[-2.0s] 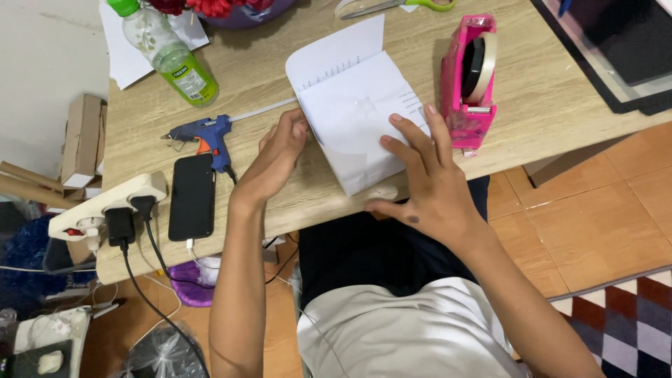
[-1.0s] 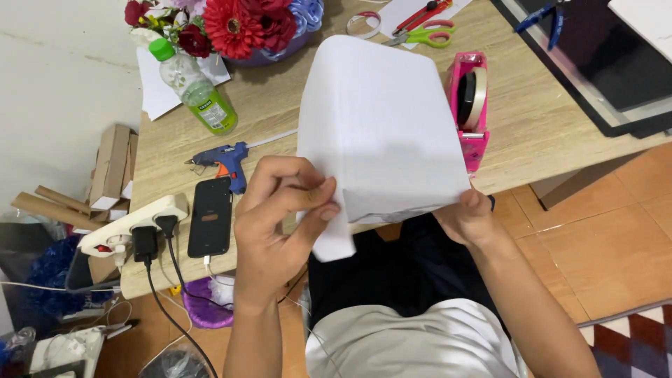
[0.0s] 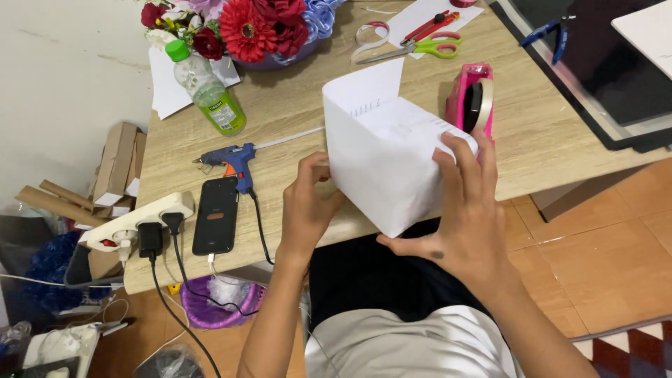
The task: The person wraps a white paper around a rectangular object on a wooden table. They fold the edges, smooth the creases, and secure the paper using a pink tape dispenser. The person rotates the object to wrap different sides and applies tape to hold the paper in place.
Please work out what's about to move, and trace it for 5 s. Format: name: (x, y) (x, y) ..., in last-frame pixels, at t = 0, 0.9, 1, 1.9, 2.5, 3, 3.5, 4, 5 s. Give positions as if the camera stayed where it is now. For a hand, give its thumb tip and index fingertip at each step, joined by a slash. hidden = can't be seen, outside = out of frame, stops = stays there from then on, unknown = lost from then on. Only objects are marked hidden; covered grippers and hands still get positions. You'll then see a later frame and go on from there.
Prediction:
box wrapped in white paper: (391, 152) (354, 127) (354, 126) (354, 126) (351, 149) (346, 168) (347, 165) (351, 163) (354, 161)
left hand: (348, 193)/(329, 157) (350, 218)/(340, 181) (340, 228)/(329, 192) (315, 245)/(314, 235) (331, 188)/(311, 165) (334, 202)/(312, 178) (322, 186)/(320, 169) (317, 178)/(335, 178) (313, 187)/(308, 160)
right hand: (376, 241)/(435, 156) (375, 183)/(390, 136) (379, 206)/(387, 159) (395, 194)/(392, 168) (346, 190)/(345, 172) (342, 202)/(343, 195) (343, 199)/(341, 195) (340, 207)/(328, 177) (343, 205)/(326, 180)

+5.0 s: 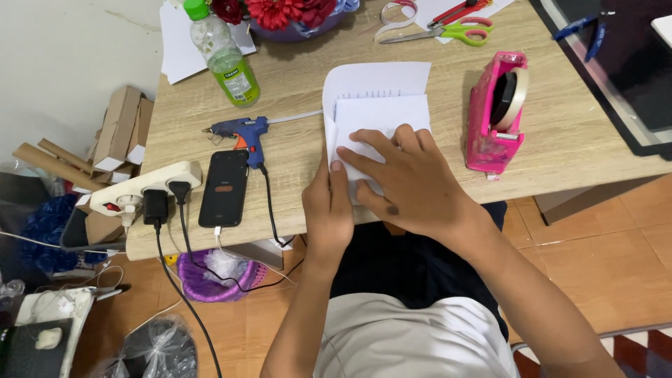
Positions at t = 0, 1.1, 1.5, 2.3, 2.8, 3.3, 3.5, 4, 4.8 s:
box wrapped in white paper: (380, 140) (380, 138) (379, 136) (378, 138) (377, 140) (381, 135) (383, 134) (392, 126) (409, 112)
left hand: (335, 164)/(329, 135) (357, 182)/(339, 139) (354, 179)/(346, 163) (355, 181)/(350, 166) (351, 183)/(353, 163) (352, 182)/(352, 159) (354, 179)/(355, 163) (384, 182)/(381, 143) (425, 172)/(410, 117)
right hand: (364, 186)/(346, 159) (361, 185)/(350, 161) (359, 186)/(350, 156) (361, 135)/(369, 140) (368, 143)/(374, 143) (358, 185)/(346, 153) (374, 186)/(365, 152) (395, 180)/(390, 147) (497, 157)/(483, 132)

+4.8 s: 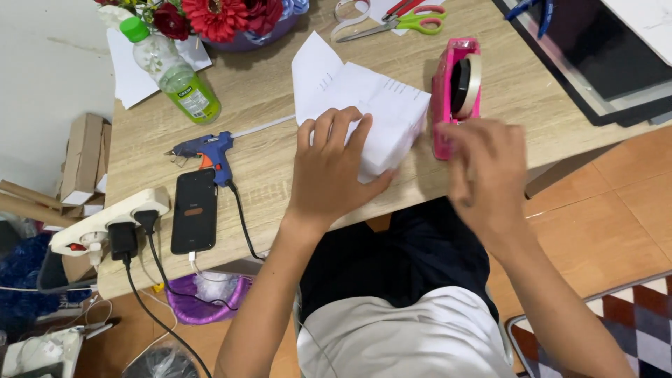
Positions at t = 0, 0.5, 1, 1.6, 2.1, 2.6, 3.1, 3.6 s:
box wrapped in white paper: (364, 113) (384, 101) (384, 100) (382, 101) (374, 105) stops
pink tape dispenser: (458, 97) (458, 97) (475, 96) (472, 92) (475, 83) stops
piece of clear tape: hidden hidden (460, 135) (461, 163) (390, 146) (388, 138) stops
left hand: (391, 171)/(367, 118) (461, 146)/(396, 100) (455, 138)/(395, 96) (421, 147)/(390, 107) (403, 166)/(375, 111) (401, 167)/(375, 112) (387, 151)/(370, 106) (396, 145)/(363, 103)
right hand: (457, 148)/(440, 125) (473, 100)/(461, 116) (454, 140)/(450, 155) (468, 152)/(468, 158) (425, 137)/(391, 146) (418, 131)/(390, 138) (408, 139)/(391, 136) (409, 135)/(388, 134)

